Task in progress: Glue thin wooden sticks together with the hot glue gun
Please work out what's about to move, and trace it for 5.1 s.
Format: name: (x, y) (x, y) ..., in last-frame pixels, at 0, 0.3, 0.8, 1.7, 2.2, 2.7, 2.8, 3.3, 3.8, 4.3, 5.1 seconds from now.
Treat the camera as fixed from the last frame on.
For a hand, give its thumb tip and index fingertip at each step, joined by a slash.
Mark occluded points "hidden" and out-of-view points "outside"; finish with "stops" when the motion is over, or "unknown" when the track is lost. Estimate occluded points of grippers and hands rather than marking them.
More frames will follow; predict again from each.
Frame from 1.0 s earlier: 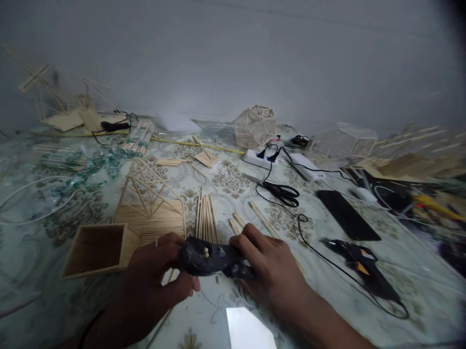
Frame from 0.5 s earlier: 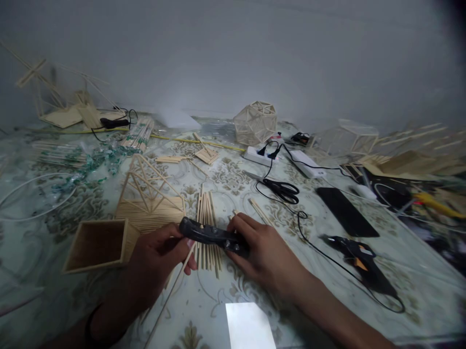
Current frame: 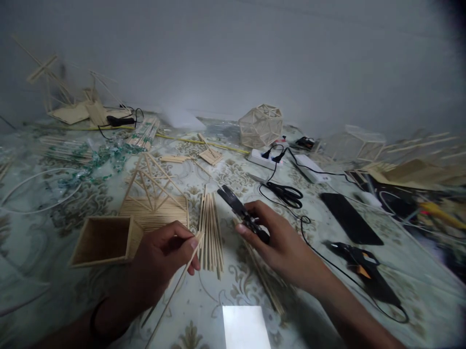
black cutting pliers: (242, 211) (244, 191) (239, 197) stops
joined pair of thin wooden sticks: (176, 285) (176, 287) (180, 286) (188, 279) (194, 285) (193, 286) (193, 285) (193, 281) (193, 275) (191, 280) (191, 285)
left hand: (198, 241)/(193, 253) (197, 243)/(195, 257) (204, 247)/(199, 261) (211, 249)/(201, 261) (221, 261)/(213, 277) (219, 258)/(211, 275) (218, 257)/(210, 274) (216, 252)/(213, 269) (213, 249)/(212, 260) (215, 249)/(209, 261) (214, 254)/(213, 271)
right hand: (236, 222)/(238, 217) (237, 202)/(249, 191) (223, 222)/(216, 225) (240, 202)/(241, 213) (215, 271)/(209, 260) (212, 259)/(206, 263) (212, 258)/(207, 264) (214, 253)/(208, 257) (208, 249)/(209, 248) (207, 245)/(208, 249) (211, 264)/(204, 246)

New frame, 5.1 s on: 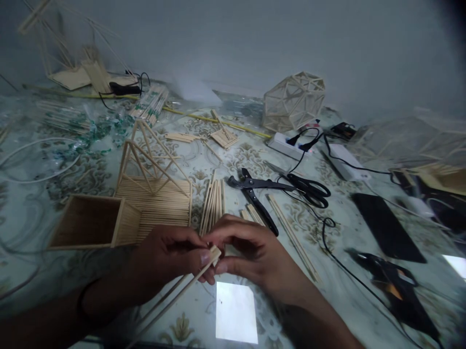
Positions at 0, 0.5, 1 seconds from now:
joined pair of thin wooden sticks: (182, 289) (185, 285) (193, 282)
left hand: (214, 254)/(211, 273) (217, 249)/(217, 276) (214, 239)/(212, 263)
right hand: (210, 268)/(204, 244) (209, 258)/(209, 254) (224, 266)/(223, 255)

